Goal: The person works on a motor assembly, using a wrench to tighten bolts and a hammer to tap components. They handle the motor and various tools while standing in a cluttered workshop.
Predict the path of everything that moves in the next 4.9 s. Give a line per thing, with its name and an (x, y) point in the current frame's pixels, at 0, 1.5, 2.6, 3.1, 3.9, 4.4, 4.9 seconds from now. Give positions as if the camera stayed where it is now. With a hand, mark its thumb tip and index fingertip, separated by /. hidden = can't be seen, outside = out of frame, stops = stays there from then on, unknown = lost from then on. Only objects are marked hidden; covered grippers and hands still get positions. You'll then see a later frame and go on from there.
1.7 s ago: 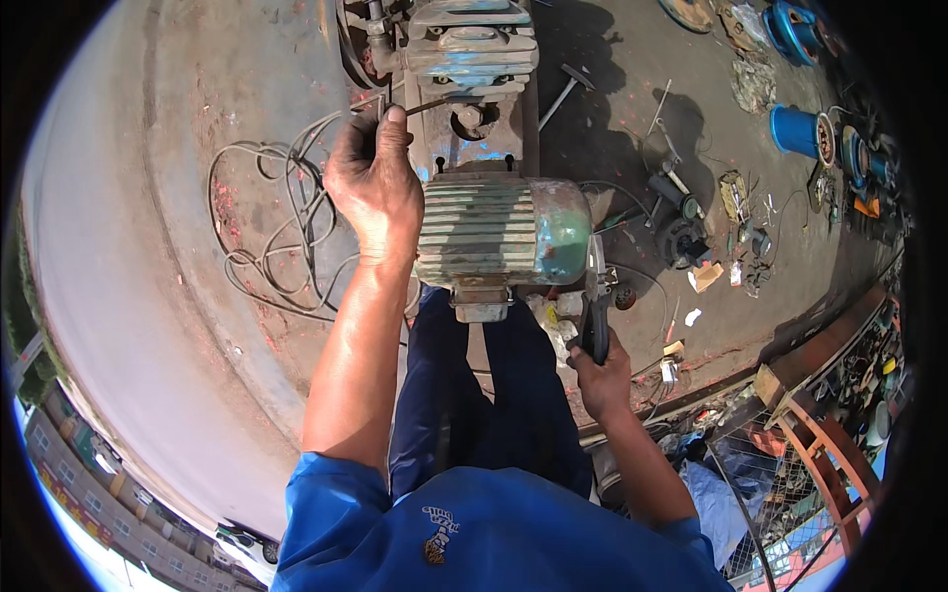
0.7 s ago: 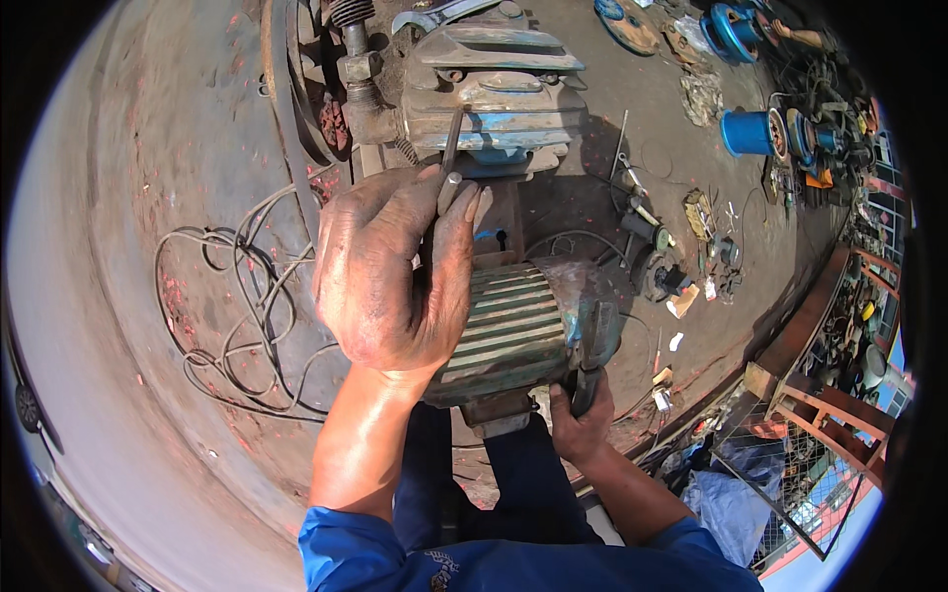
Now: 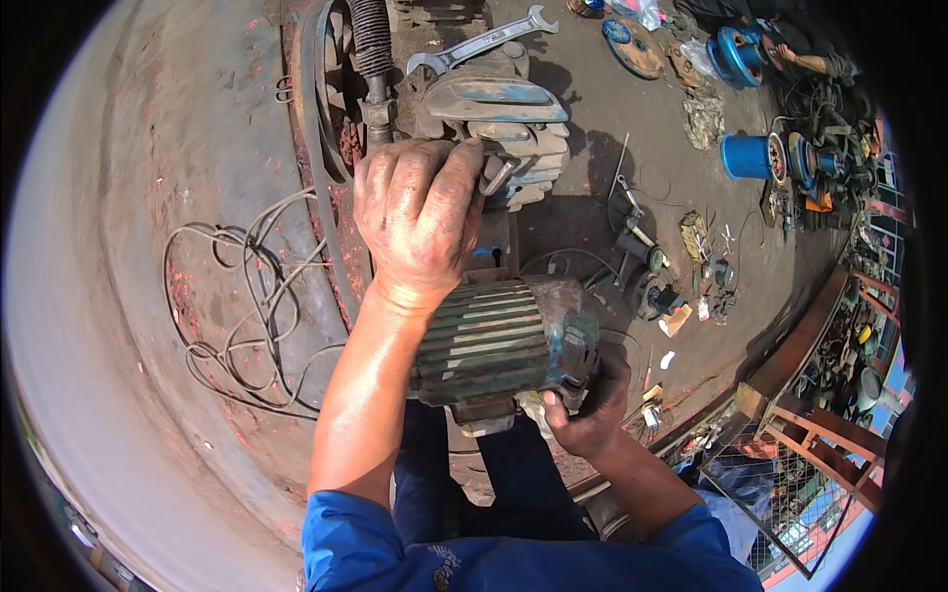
dark steel pipe wrench: (575, 370) (703, 394) (734, 340) (705, 348) (658, 212) (655, 184) (736, 210)
L-shaped hex key: (499, 176) (437, 166) (331, 141) hidden hidden hidden hidden
left hand: (475, 168)/(472, 142) (451, 178)/(450, 134) (369, 112)/(328, 140) (364, 99)/(375, 103) (416, 109)/(387, 104) (341, 139)/(357, 120) (334, 149)/(338, 125)
right hand: (545, 385)/(588, 345) (652, 447)/(682, 416) (728, 347)/(723, 348) (699, 371)/(692, 361) (664, 237)/(673, 227) (673, 205)/(678, 196) (748, 243)/(749, 236)

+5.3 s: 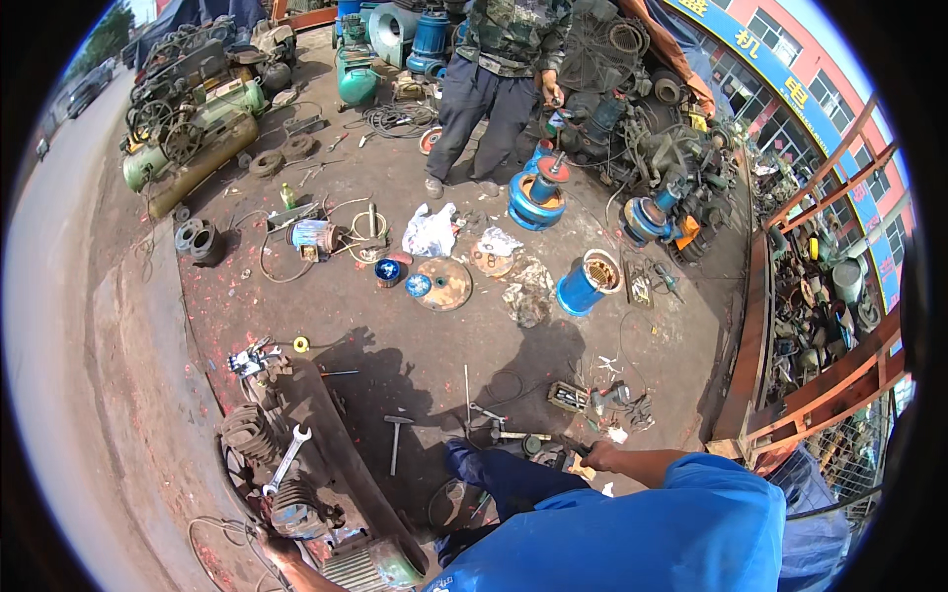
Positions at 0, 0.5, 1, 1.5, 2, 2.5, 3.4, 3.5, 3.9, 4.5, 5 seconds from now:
dark steel pipe wrench: (573, 445) (584, 389) (563, 396) (492, 326) (441, 301) (446, 280) (436, 286) (447, 291) (514, 283) (532, 261) (517, 245)
left hand: (257, 521)/(264, 506) (239, 475)/(233, 493) (326, 351)/(320, 349) (384, 271)/(382, 274) (422, 242)/(421, 242) (416, 239)/(412, 235) (401, 243)/(397, 244) (390, 255)/(387, 256) (385, 248)/(382, 249) (344, 292)/(342, 300) (351, 291)/(347, 303)
right hand: (583, 467)/(595, 462) (579, 407)/(591, 410) (561, 406)/(567, 409) (485, 327)/(497, 339) (436, 297)/(444, 309) (444, 276)/(447, 291) (435, 286)/(439, 299) (443, 289)/(447, 304) (505, 284)/(512, 300) (528, 261)/(537, 273) (520, 256)/(524, 259)

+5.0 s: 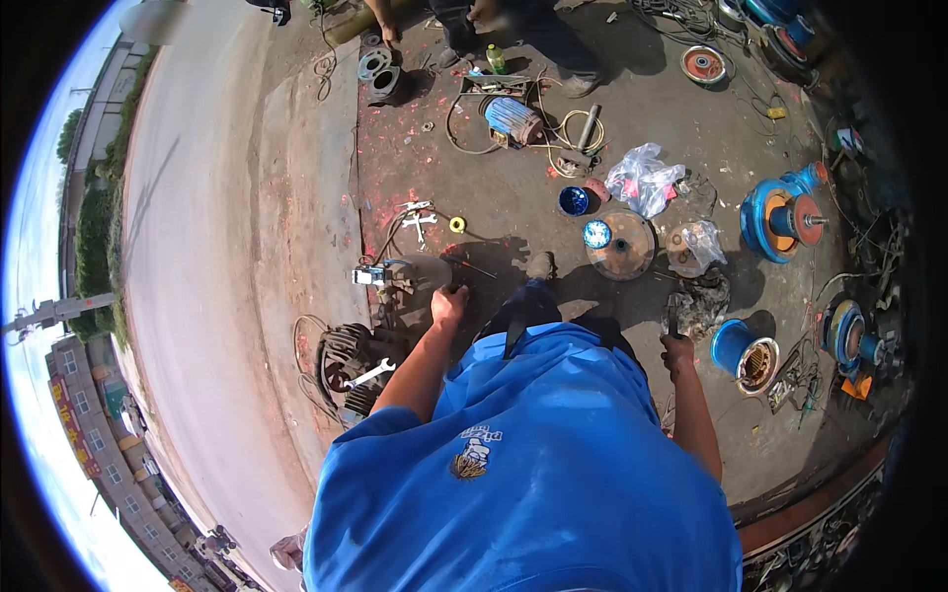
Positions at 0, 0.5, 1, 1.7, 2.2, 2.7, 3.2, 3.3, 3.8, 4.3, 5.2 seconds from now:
dark steel pipe wrench: (673, 323) (662, 351) (645, 365) (637, 366) (641, 376) (655, 365) (645, 368) (641, 370) (641, 377) (664, 423) (659, 463)
L-shaped hex key: hidden hidden hidden hidden hidden hidden hidden hidden (654, 223) (582, 268) (657, 288)
left hand: (467, 286)/(462, 288) (465, 285)/(461, 286) (462, 271)/(459, 271) (453, 264)/(451, 270) (469, 251)/(466, 256) (472, 250)/(471, 252) (480, 245)/(475, 252) (480, 244)/(476, 249) (647, 220)/(638, 223) (579, 259)/(574, 256) (661, 284)/(654, 280)
right hand: (663, 339)/(666, 342) (650, 369)/(654, 372) (632, 380)/(635, 382) (619, 380)/(628, 387) (625, 385)/(629, 394) (639, 378)/(641, 386) (627, 379)/(629, 387) (624, 381)/(627, 389) (623, 389)/(626, 398) (650, 428)/(647, 434) (648, 464)/(649, 465)

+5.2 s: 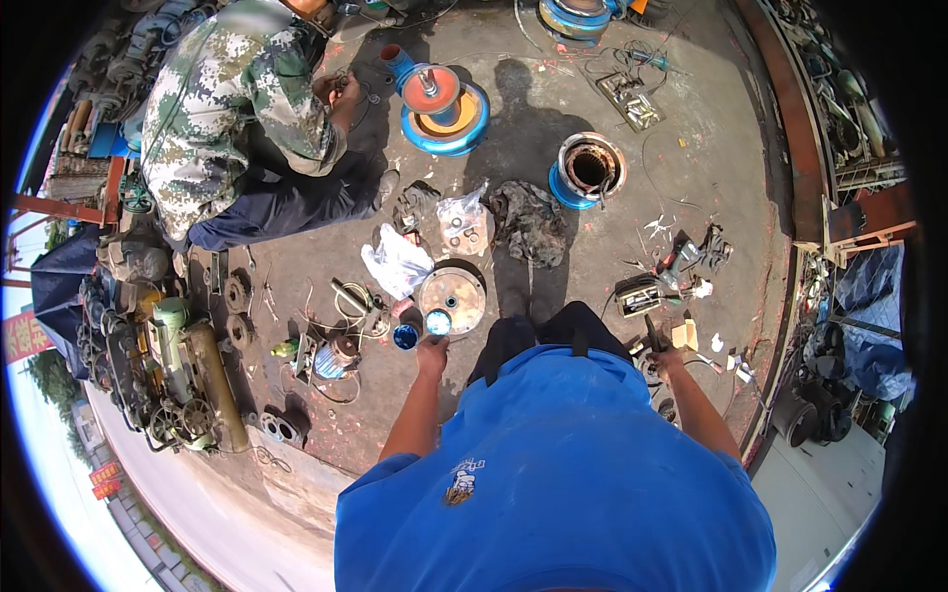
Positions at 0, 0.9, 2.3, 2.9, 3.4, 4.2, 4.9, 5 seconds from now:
dark steel pipe wrench: (655, 339) (710, 245) (680, 185) (645, 172) (658, 159) (650, 148) stops
left hand: (448, 337)/(446, 339) (475, 91)/(456, 75) (556, 366)/(538, 366) (565, 380)/(551, 384) (590, 370)/(572, 377) (608, 372)/(592, 376) (613, 363)/(597, 370) (614, 362)/(598, 368)
right hand: (648, 356)/(653, 351) (710, 260)/(713, 260) (693, 204)/(697, 195) (662, 188)/(666, 179) (673, 173)/(680, 169) (665, 162)/(672, 159) stops

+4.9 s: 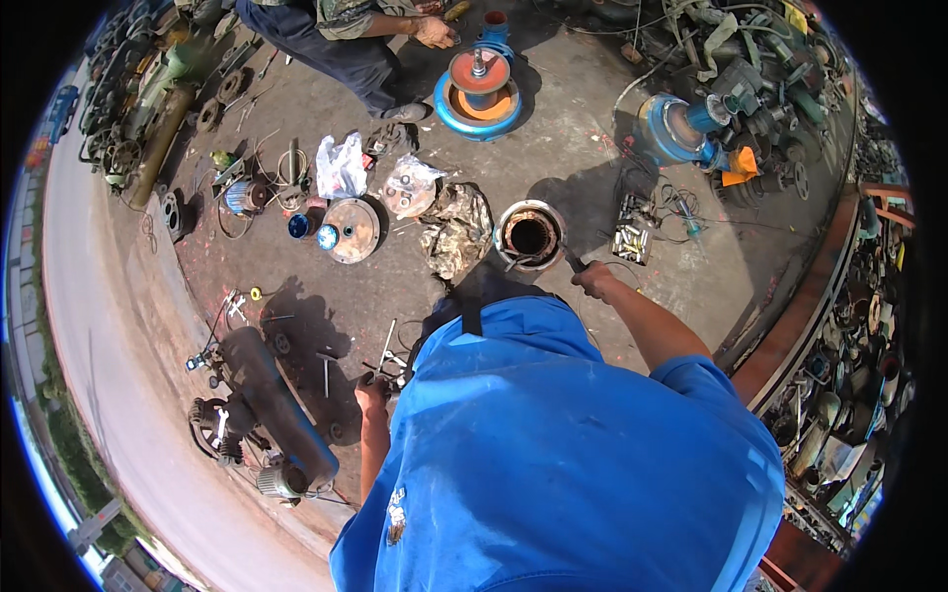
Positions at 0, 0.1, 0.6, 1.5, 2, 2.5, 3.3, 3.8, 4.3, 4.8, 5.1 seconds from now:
right hand: (573, 281)/(584, 285) (572, 283)/(583, 287) (571, 286)/(582, 292) (571, 287)/(580, 294) (571, 288)/(581, 294) stops

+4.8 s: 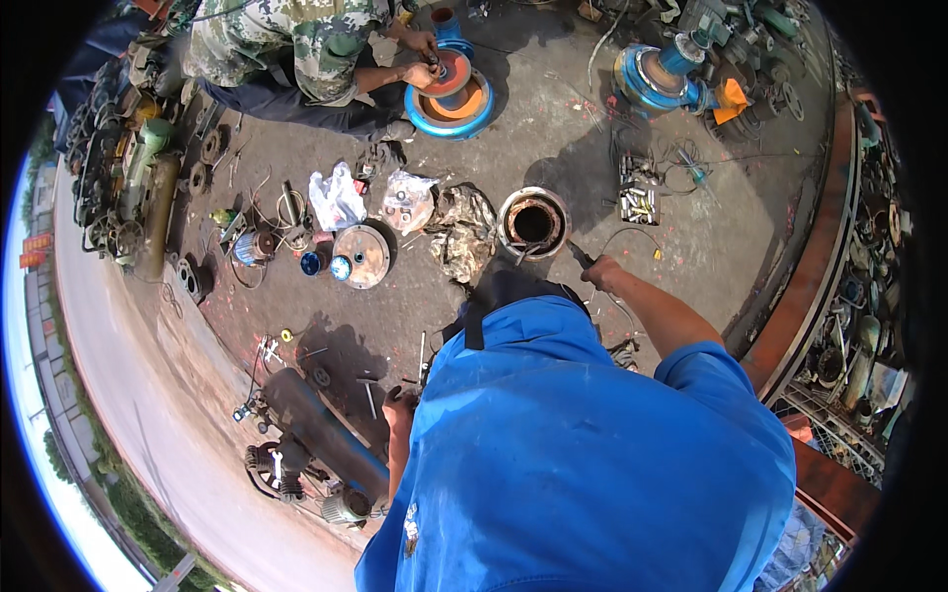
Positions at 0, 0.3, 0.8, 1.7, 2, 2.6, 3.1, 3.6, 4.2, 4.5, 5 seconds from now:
dark steel pipe wrench: (582, 258) (581, 256) (580, 261) (577, 257) (574, 262) (571, 263) (378, 322) (336, 390) (296, 463) (274, 473) (289, 459)
L-shaped hex key: hidden hidden hidden hidden hidden (370, 367) (370, 429) (400, 488) (338, 500) (328, 508) (319, 506)
left hand: (409, 393)/(397, 384) (408, 391)/(395, 382) (410, 390)/(397, 381) (409, 385)/(401, 378) (408, 386)/(399, 379) (360, 372)/(354, 367) (364, 437)/(364, 433) (396, 494)/(395, 489) (340, 506)/(344, 502) (328, 517)/(330, 512) (321, 511)/(322, 505)
right hand: (584, 278)/(594, 280) (584, 277)/(594, 279) (582, 282)/(594, 283) (580, 279)/(592, 279) (577, 284)/(589, 284) (577, 281)/(587, 278) (401, 330)/(395, 316) (348, 389)/(336, 376) (294, 458)/(290, 452) (278, 471)/(274, 464) (296, 467)/(295, 460)

